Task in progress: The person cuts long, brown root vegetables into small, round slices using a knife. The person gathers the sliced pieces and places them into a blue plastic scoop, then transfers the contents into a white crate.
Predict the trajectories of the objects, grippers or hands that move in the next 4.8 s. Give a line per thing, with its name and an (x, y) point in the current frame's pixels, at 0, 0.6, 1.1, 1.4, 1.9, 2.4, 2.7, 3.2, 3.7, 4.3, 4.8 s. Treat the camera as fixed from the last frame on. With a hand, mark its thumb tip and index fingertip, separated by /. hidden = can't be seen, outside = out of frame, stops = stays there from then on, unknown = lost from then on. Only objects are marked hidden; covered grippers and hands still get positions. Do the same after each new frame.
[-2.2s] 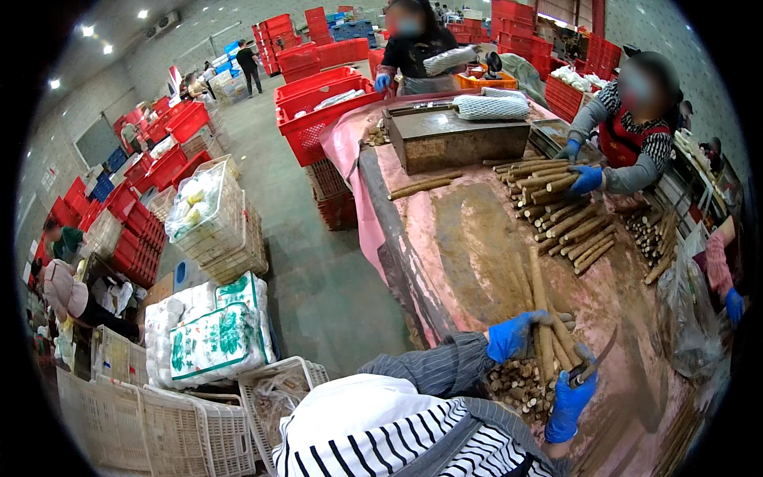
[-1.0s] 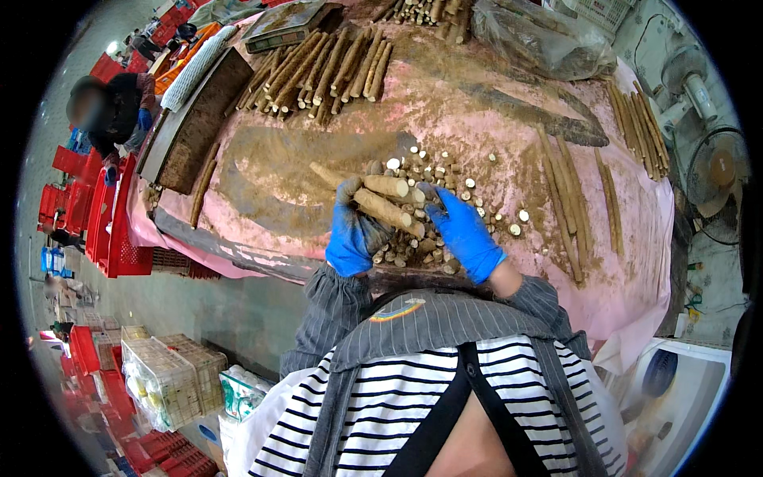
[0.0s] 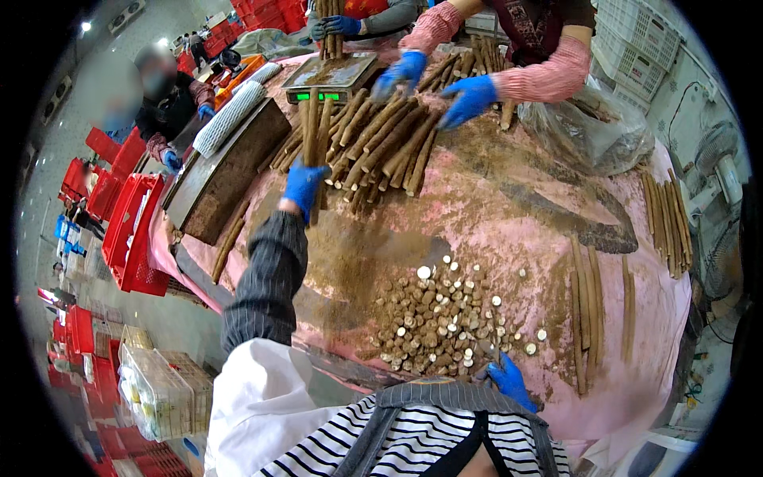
curved knife with wooden handle: (497, 354) (582, 341) (598, 333) (607, 313) (588, 301) (587, 352) (577, 346) (594, 313) (538, 265) (473, 286) (471, 279)
bunch of long brown roots: (314, 149) (327, 118) (355, 128) hidden hidden hidden hidden hidden hidden hidden hidden
bunch of long brown roots: (587, 310) (587, 310) (587, 310) (587, 310) (574, 314) (573, 350) (564, 341) (560, 297) (463, 292) (415, 303) (428, 295)
left hand: (325, 169)/(319, 160) (336, 128)/(323, 111) (364, 158)/(358, 138) (514, 271)/(522, 256) (562, 310)/(567, 309) (576, 322)/(576, 325) (576, 328)/(571, 318) (580, 294)/(578, 287) (462, 318)/(470, 278) (423, 321)/(422, 281) (441, 307)/(438, 269)
right hand: (491, 365)/(487, 349) (574, 352)/(582, 341) (586, 342)/(603, 329) (596, 330)/(604, 325) (574, 327)/(599, 308) (579, 357)/(579, 350) (567, 350)/(570, 339) (586, 313)/(590, 305) (532, 274)/(536, 250) (454, 293)/(464, 275) (455, 287)/(464, 259)

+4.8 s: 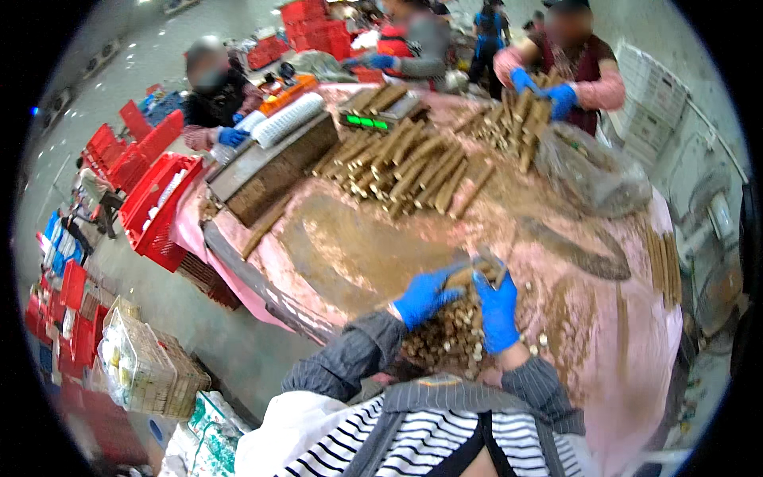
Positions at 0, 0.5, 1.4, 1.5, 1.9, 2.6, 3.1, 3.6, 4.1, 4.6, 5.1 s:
curved knife with wooden handle: (490, 268) (517, 279) (476, 302) (479, 306) (479, 313) (482, 313) (508, 321) (454, 322) (467, 308) (484, 290) (500, 290)
bunch of long brown roots: (453, 280) (450, 283) (458, 299) (461, 298) (449, 286) (425, 278) (432, 283) (430, 276) (436, 279) (448, 280) (446, 286)
left hand: (463, 291)/(463, 261) (461, 288)/(464, 270) (462, 313)/(466, 287) (461, 314)/(465, 288) (457, 296)/(458, 270) (377, 220)/(384, 212) (421, 262)/(439, 259) (415, 260)/(427, 258) (424, 263)/(440, 262) (442, 271)/(452, 254) (442, 266)/(459, 270)
right hand: (477, 272)/(485, 253) (505, 287)/(502, 266) (489, 313)/(488, 307) (489, 316)/(489, 311) (482, 341)/(485, 318) (466, 315)/(470, 287) (488, 329)/(478, 317) (457, 344)/(465, 326) (463, 334)/(468, 323) (476, 314)/(487, 288) (497, 318)/(503, 300)

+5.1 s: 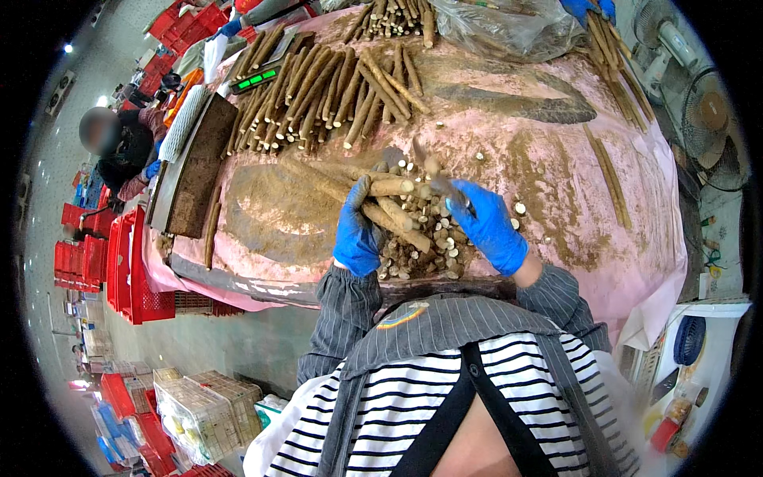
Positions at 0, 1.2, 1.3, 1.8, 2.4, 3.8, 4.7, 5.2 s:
curved knife with wooden handle: (435, 174) (545, 213) (545, 224) (547, 211) (548, 210) (613, 201) (488, 181) (454, 206)
bunch of long brown roots: (364, 197) (328, 71) (340, 70) (332, 90) hidden hidden hidden hidden
pair of long brown roots: (609, 178) (609, 178) (609, 178) (609, 178) (609, 178) (601, 177) (423, 185) (393, 187)
left hand: (359, 177)/(383, 172) (342, 91)/(320, 83) (351, 93)/(330, 71) (420, 112)/(419, 90) (405, 116)/(406, 97) (466, 204)/(478, 178) (422, 176)/(432, 158) (372, 175)/(383, 156)
right hand: (445, 206)/(445, 184) (539, 226)/(543, 219) (538, 230)/(542, 223) (538, 228)/(539, 218) (541, 227)/(539, 217) (606, 214)/(617, 212) (474, 212)/(471, 198) (455, 223)/(453, 195)

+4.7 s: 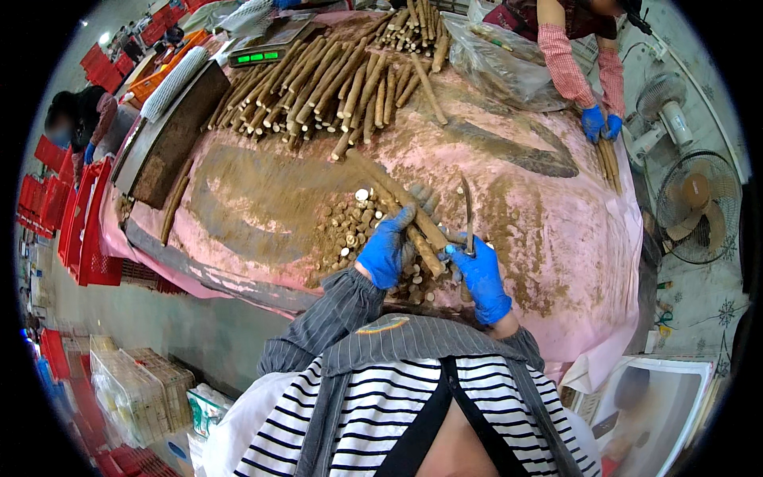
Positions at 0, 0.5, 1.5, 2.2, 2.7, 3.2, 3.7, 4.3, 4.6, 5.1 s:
curved knife with wooden handle: (469, 219) (433, 237) (471, 210) (439, 217) (432, 224) (437, 234) (445, 219) (419, 214) (435, 226) (464, 228)
pair of long brown roots: (403, 209) (372, 204) (397, 222) (383, 219) (377, 222) (381, 230) (375, 223) (385, 232) (380, 231) (395, 232)
left hand: (408, 202)/(420, 184) (358, 188)/(372, 172) (410, 219)/(418, 203) (381, 207)/(400, 192) (376, 211)/(388, 193) (377, 220)/(391, 200) (358, 216)/(375, 193) (374, 219)/(399, 204) (366, 221)/(397, 201) (391, 224)/(403, 203)
right hand: (449, 246)/(448, 231) (432, 254)/(435, 227) (453, 233)/(450, 229) (441, 244)/(445, 220) (435, 242)/(439, 224) (426, 246)/(426, 235) (437, 241)/(429, 232) (441, 239)/(436, 209) (435, 246)/(435, 225) (428, 245)/(438, 226)

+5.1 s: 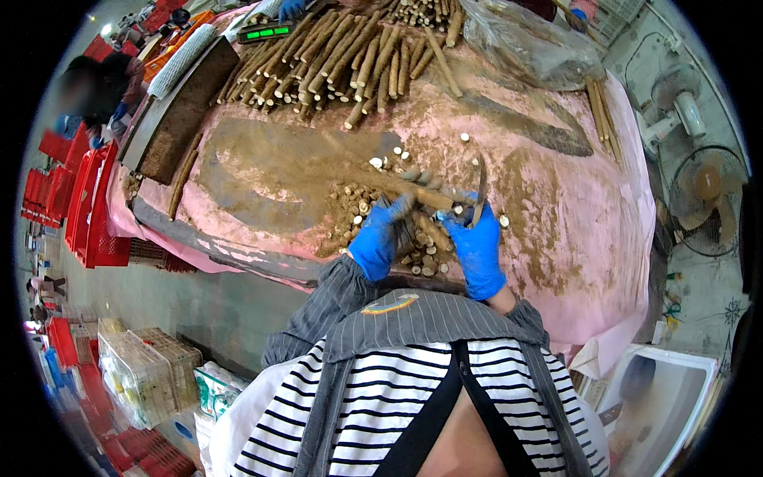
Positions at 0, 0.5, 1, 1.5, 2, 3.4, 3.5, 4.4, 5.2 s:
curved knife with wooden handle: (479, 197) (475, 203) (436, 200) (463, 200) (466, 208) (484, 206) (478, 203) (463, 177) (450, 202)
pair of long brown roots: (409, 200) (400, 198) (394, 196) (392, 197) (384, 183) (421, 153) (422, 156) (386, 157) (395, 202)
left hand: (405, 191)/(417, 170) (392, 186)/(410, 173) (383, 184)/(397, 168) (386, 185)/(402, 169) (416, 199)/(409, 186) (382, 162)/(381, 147) (396, 167)/(395, 150) (373, 187)/(374, 159) (373, 217)/(383, 191)
right hand: (443, 213)/(453, 195) (444, 209)/(452, 192) (456, 220)/(445, 190) (459, 217)/(459, 206) (440, 225)/(440, 208) (459, 221)/(458, 212) (453, 220)/(453, 210) (460, 200)/(462, 169) (452, 211)/(452, 195)

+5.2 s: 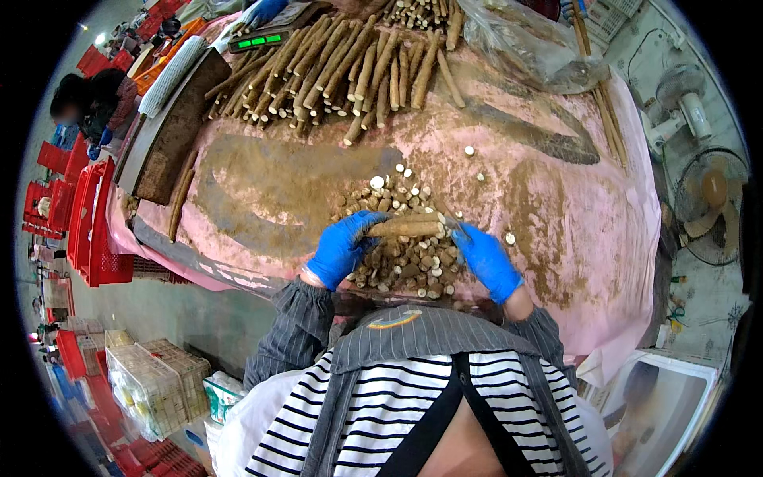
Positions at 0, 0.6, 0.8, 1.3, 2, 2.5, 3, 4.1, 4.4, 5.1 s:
curved knife with wooden handle: (455, 225) (500, 232) (535, 247) (568, 264) stops
pair of long brown roots: (399, 225) (305, 26) (308, 40) hidden hidden hidden hidden hidden hidden hidden
left hand: (377, 241)/(387, 215) (306, 43)/(293, 30) (309, 53)/(293, 45) (473, 159)/(477, 141) (377, 196)/(372, 165) (311, 214)/(292, 182) (283, 247)/(259, 217) (276, 236)/(262, 211) (273, 229)/(258, 204) (343, 229)/(324, 198)
right hand: (458, 233)/(457, 214) (492, 254)/(494, 236) (530, 257)/(534, 244) (512, 223)/(526, 205) (470, 180)/(474, 162) (520, 199)/(526, 184) (499, 260)/(513, 239) (498, 258)/(513, 238) (559, 314)/(570, 300) (436, 378)/(433, 373)

